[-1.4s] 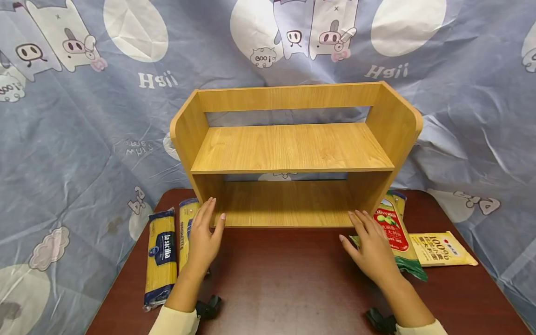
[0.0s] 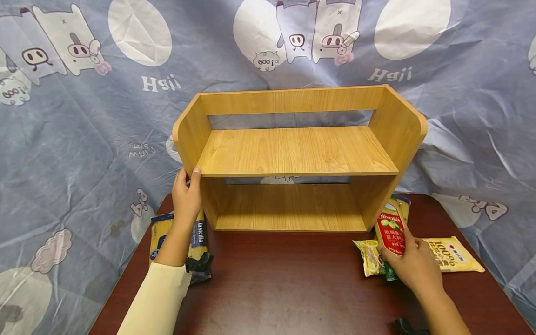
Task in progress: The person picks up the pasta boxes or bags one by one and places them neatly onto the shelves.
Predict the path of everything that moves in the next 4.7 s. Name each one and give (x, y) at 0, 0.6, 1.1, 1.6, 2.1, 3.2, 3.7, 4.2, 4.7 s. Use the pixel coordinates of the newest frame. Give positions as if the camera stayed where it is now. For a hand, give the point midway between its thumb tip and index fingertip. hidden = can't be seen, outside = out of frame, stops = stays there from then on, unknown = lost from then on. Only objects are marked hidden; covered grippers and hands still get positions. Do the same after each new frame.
green and red Olivoila spaghetti bag: (391, 236) (392, 236) (395, 237) (397, 237) (402, 237) (414, 231) (425, 221) (438, 208) (451, 193)
right hand: (400, 236) (402, 239) (408, 245) (412, 246) (413, 246) (426, 241) (437, 234) (450, 223) (463, 212)

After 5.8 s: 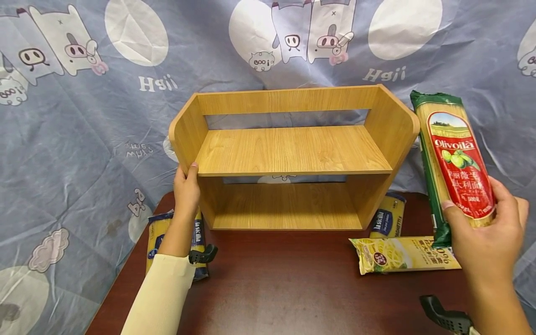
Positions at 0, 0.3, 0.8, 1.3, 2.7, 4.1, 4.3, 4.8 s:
green and red Olivoila spaghetti bag: (456, 166) (460, 159) (437, 156) (409, 161) (378, 167) (376, 169) (376, 168) (371, 160)
right hand: (474, 189) (475, 185) (458, 181) (431, 182) (400, 168) (390, 213) (387, 210) (380, 198)

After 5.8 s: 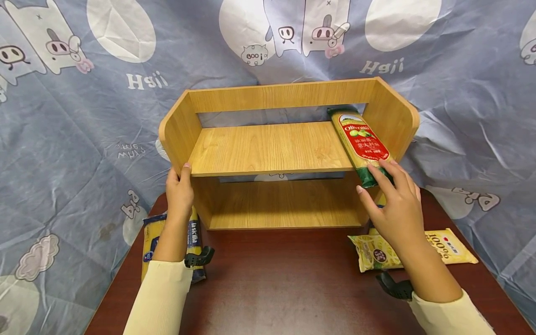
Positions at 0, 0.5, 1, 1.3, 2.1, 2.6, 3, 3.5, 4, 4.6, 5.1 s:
pale yellow 100% pasta bag: (395, 251) (395, 251) (395, 251) (395, 251) (395, 251) (413, 246) (408, 238) (410, 234) (420, 232) (427, 235) (428, 238)
right hand: (370, 179) (373, 181) (397, 190) (403, 201) (378, 235) (369, 249) (375, 252) (393, 254) (414, 245) (424, 250) (431, 254)

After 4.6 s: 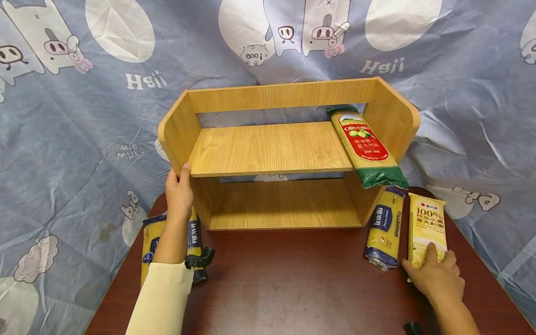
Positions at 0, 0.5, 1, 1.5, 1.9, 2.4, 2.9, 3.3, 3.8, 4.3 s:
pale yellow 100% pasta bag: (428, 236) (429, 239) (431, 240) (435, 241) (436, 240) (437, 236) (440, 230) (443, 222) (454, 208) (470, 190)
right hand: (425, 250) (431, 254) (431, 252) (437, 254) (440, 255) (440, 253) (440, 248) (444, 242) (453, 228) (465, 214)

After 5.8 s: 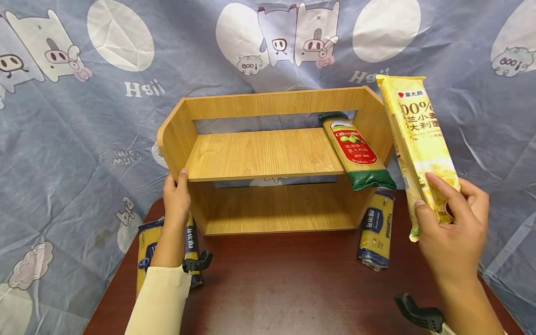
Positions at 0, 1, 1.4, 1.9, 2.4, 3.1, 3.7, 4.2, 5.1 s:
pale yellow 100% pasta bag: (423, 152) (366, 156) (348, 158) (333, 160) (324, 162) (325, 167) (326, 168) (325, 165) (320, 155)
right hand: (434, 190) (384, 191) (366, 187) (350, 184) (338, 175) (330, 188) (335, 209) (334, 201) (324, 182)

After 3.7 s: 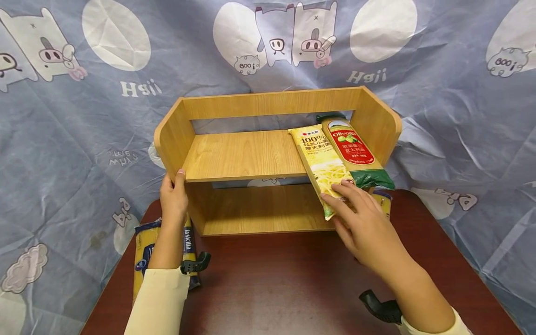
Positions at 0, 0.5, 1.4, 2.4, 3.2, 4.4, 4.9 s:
pale yellow 100% pasta bag: (324, 167) (323, 165) (318, 155) stops
right hand: (334, 209) (332, 200) (322, 181) (354, 186) (397, 194) (389, 226) (378, 237)

